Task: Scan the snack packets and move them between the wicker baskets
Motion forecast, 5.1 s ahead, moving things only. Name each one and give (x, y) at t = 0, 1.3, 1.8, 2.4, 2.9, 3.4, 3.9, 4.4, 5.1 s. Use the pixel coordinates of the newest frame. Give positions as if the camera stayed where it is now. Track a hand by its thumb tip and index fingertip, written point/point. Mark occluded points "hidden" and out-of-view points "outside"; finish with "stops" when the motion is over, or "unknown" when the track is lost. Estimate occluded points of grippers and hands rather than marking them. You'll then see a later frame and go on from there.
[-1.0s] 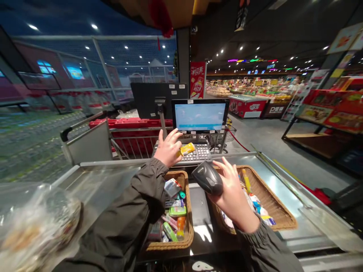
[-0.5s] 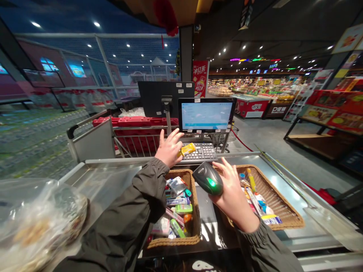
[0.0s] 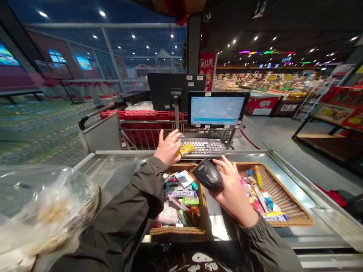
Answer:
black barcode scanner: (208, 175) (186, 179) (215, 174) (272, 175) (274, 170) (273, 168) (276, 171) (280, 174) (262, 170)
left hand: (180, 154)/(181, 150) (158, 180)/(155, 179) (193, 178)/(189, 174) (233, 180)/(231, 172) (231, 173)/(233, 171) (232, 171)/(235, 170) (230, 174)/(232, 174) (233, 176)/(233, 173) (231, 150)/(233, 145)
right hand: (214, 186)/(209, 173) (193, 189)/(187, 178) (220, 185)/(216, 172) (272, 185)/(273, 172) (275, 178)/(275, 167) (274, 176)/(274, 165) (277, 179)/(277, 166) (282, 183)/(281, 171) (264, 178)/(262, 167)

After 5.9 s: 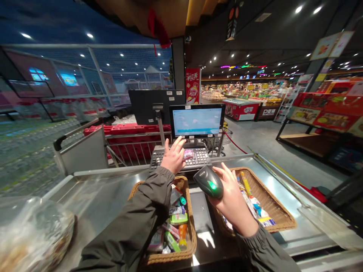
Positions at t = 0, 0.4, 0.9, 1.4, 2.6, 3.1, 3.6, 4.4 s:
black barcode scanner: (209, 183) (201, 186) (191, 195) (192, 201) (261, 182) (261, 181) (262, 181) (243, 180)
small pink and purple candy packet: (188, 154) (179, 160) (169, 186) hidden hidden hidden hidden hidden
left hand: (183, 160)/(186, 154) (174, 166)/(177, 160) (163, 192)/(166, 184) (171, 224)/(175, 212) (228, 206)/(229, 205) (232, 212)/(230, 209) unknown
right hand: (214, 193)/(208, 178) (207, 197)/(200, 182) (196, 206)/(190, 193) (200, 213)/(193, 200) (262, 193)/(261, 181) (262, 191)/(261, 179) (261, 189)/(262, 178) (241, 188)/(242, 175)

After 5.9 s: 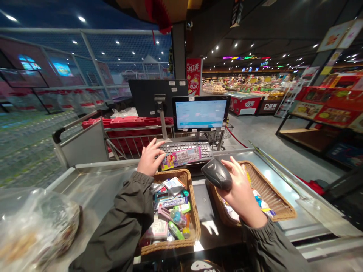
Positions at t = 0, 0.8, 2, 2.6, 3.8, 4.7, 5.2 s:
black barcode scanner: (217, 174) (192, 186) (194, 186) (259, 180) (269, 174) (225, 168) (216, 171)
long purple cartoon snack pack: (181, 157) (157, 187) hidden hidden hidden hidden hidden
pink candy tube: hidden hidden hidden hidden (238, 165) (205, 142) (199, 144)
left hand: (164, 154)/(164, 159) (136, 184)/(136, 190) (163, 195)/(165, 191) (225, 178)/(230, 174) (235, 160)/(235, 162) (195, 144)/(197, 144) (188, 145)/(190, 145)
right hand: (221, 185)/(216, 172) (198, 197)/(192, 185) (201, 197)/(195, 185) (258, 190)/(258, 178) (268, 182)/(268, 171) (229, 177)/(225, 165) (218, 180)/(216, 166)

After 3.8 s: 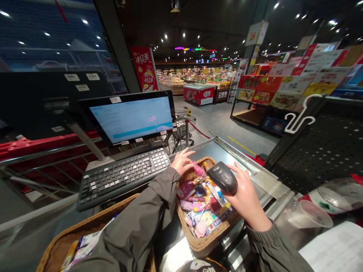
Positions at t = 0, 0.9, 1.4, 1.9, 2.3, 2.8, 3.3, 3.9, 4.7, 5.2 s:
black barcode scanner: (223, 178) (168, 202) (153, 216) (150, 221) (139, 231) (136, 236) (185, 206) (229, 191) (225, 177) (217, 182)
pink candy tube: (198, 169) (146, 162) (136, 167) (127, 176) (111, 203) (117, 224) (132, 216) stops
left hand: (193, 166)/(193, 168) (125, 172)/(131, 170) (113, 179)/(120, 175) (102, 189)/(111, 186) (89, 215)/(98, 215) (103, 229)/(111, 231) (124, 223)/(128, 226) (191, 191)/(191, 188) (190, 187)/(188, 186) (177, 180)/(179, 181)
right hand: (224, 189)/(222, 175) (174, 214)/(167, 197) (156, 231)/(151, 208) (157, 235)/(148, 213) (150, 244)/(135, 225) (145, 253)/(135, 234) (185, 220)/(185, 202) (230, 203)/(229, 186) (226, 187)/(225, 173) (217, 193)/(217, 179)

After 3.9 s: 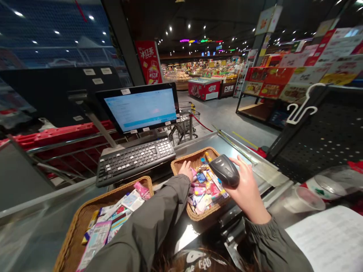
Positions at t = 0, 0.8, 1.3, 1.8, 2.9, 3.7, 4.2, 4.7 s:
black barcode scanner: (225, 171) (222, 161) (214, 164) (198, 183) (169, 205) (151, 212) (147, 213) (196, 181)
flat pink snack packet: hidden hidden (189, 160) (155, 173) (123, 185) (115, 214) hidden hidden
left hand: (192, 176)/(193, 174) (192, 173)/(190, 173) (179, 163)/(181, 164) (139, 172)/(142, 176) (105, 182)/(122, 175) (99, 215)/(103, 216) (127, 225)/(126, 228) (156, 212)/(155, 205)
right hand: (224, 181)/(224, 167) (223, 169)/(222, 157) (214, 173)/(214, 161) (201, 191)/(195, 177) (177, 210)/(165, 196) (158, 220)/(147, 207) (155, 222)/(145, 212) (197, 194)/(195, 177)

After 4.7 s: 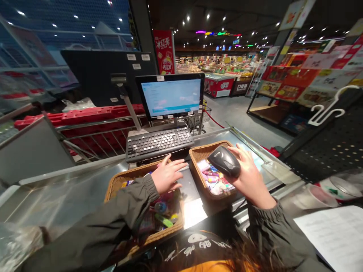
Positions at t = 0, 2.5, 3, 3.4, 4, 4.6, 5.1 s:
black barcode scanner: (225, 162) (251, 148) (240, 152) (218, 161) (192, 168) (186, 170) (191, 158)
flat pink snack packet: hidden (222, 142) (211, 138) (188, 141) (155, 154) (145, 156) (147, 185)
left hand: (182, 185)/(180, 180) (210, 149)/(212, 152) (191, 139)/(192, 142) (170, 143)/(171, 146) (140, 154)/(145, 158) (133, 156)/(138, 159) (138, 176)/(142, 179)
right hand: (225, 172)/(223, 158) (249, 155)/(252, 142) (241, 160)/(240, 150) (222, 169)/(218, 159) (200, 176)/(192, 165) (193, 179)/(184, 166) (196, 167)/(191, 157)

